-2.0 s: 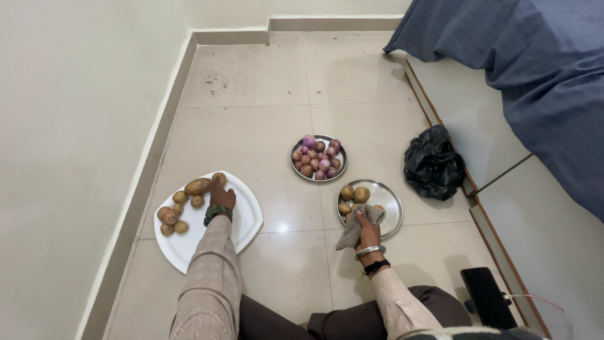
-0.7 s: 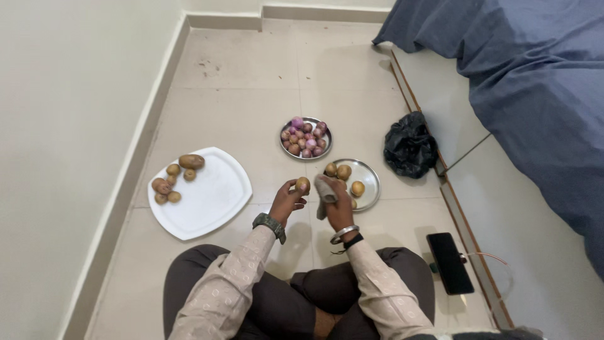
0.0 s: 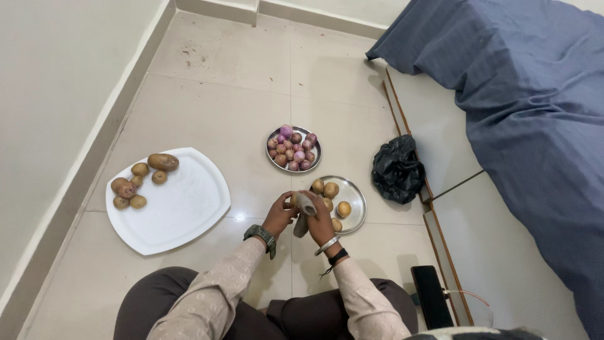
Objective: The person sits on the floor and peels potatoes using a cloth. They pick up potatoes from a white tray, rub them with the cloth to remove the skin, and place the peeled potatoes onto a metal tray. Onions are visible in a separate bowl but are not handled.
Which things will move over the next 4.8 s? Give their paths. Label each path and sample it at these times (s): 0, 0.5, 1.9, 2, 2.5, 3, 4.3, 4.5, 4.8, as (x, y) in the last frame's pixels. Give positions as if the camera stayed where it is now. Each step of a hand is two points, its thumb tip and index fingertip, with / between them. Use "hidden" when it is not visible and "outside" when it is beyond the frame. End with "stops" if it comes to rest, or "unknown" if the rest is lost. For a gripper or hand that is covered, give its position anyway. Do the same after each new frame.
small yellow-brown potato: (294, 201) (292, 180) (300, 182) (294, 177) (291, 174) (294, 177) (294, 208) (296, 200) (298, 206)
grey cloth: (305, 208) (307, 186) (314, 176) (309, 181) (304, 178) (308, 182) (306, 213) (305, 214) (310, 205)
left hand: (300, 206)/(297, 194) (296, 188)/(293, 175) (305, 194)/(297, 174) (300, 188)/(289, 170) (298, 186)/(288, 169) (301, 190)/(291, 170) (300, 218)/(295, 203) (299, 209)/(294, 196) (304, 217)/(299, 202)
right hand: (306, 209)/(303, 192) (308, 184)/(306, 174) (312, 179)/(309, 177) (306, 181)/(304, 176) (303, 178)/(302, 167) (307, 179)/(305, 170) (306, 215)/(305, 198) (307, 205)/(304, 200) (314, 209)/(313, 193)

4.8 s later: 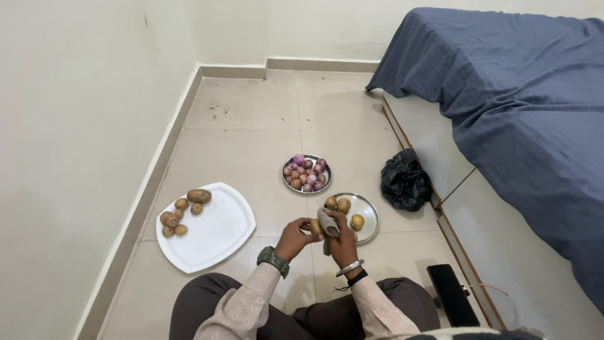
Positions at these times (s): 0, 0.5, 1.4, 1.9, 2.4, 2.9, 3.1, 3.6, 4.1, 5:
small yellow-brown potato: (316, 227) (310, 225) (307, 221) (298, 214) (295, 212) (305, 213) (299, 214) (295, 212) (303, 213) (314, 228)
grey cloth: (327, 226) (320, 223) (316, 220) (312, 222) (311, 223) (319, 225) (312, 221) (311, 223) (318, 224) (319, 216)
left hand: (322, 237)/(316, 223) (315, 234)/(310, 219) (314, 231)/(310, 217) (306, 223)/(301, 212) (301, 221)/(296, 210) (309, 222)/(302, 209) (309, 225)/(302, 210) (303, 222)/(297, 208) (309, 223)/(302, 209) (320, 237)/(314, 217)
right hand: (331, 229)/(330, 214) (325, 228)/(321, 213) (323, 227)/(316, 210) (319, 229)/(313, 212) (318, 230)/(313, 213) (321, 220)/(318, 216) (318, 228)/(313, 211) (317, 228)/(312, 212) (322, 222)/(318, 211) (326, 224)/(320, 207)

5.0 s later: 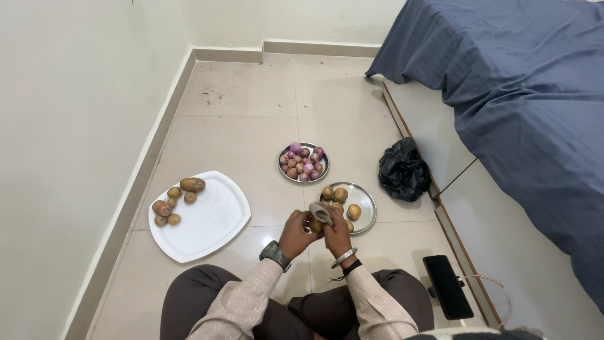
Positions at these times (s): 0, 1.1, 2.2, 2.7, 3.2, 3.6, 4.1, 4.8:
small yellow-brown potato: (315, 226) (308, 217) (303, 210) (301, 207) (299, 207) (306, 208) (311, 214) (303, 209)
left hand: (321, 235)/(315, 214) (315, 223)/(313, 216) (305, 212)/(309, 216) (298, 209)/(305, 212) (297, 209)/(306, 213) (301, 209)/(309, 213) (308, 214)/(313, 218) (302, 212)/(308, 214)

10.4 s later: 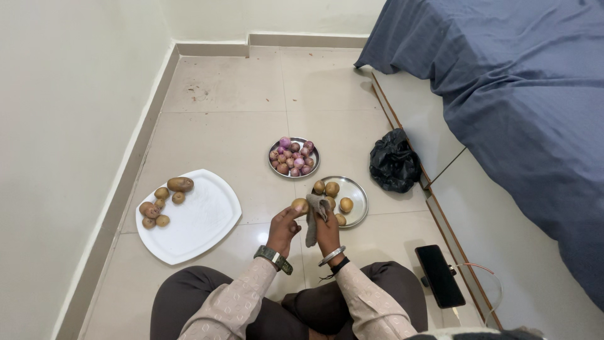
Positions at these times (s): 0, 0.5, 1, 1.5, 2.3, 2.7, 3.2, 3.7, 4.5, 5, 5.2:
left hand: (298, 208)/(302, 209) (304, 211)/(307, 211) (306, 214)/(309, 213) (298, 212)/(302, 210) (300, 208)/(304, 207) (308, 215)/(310, 212) (299, 211)/(303, 209) (297, 208)/(302, 209) (304, 213)/(307, 211) stops

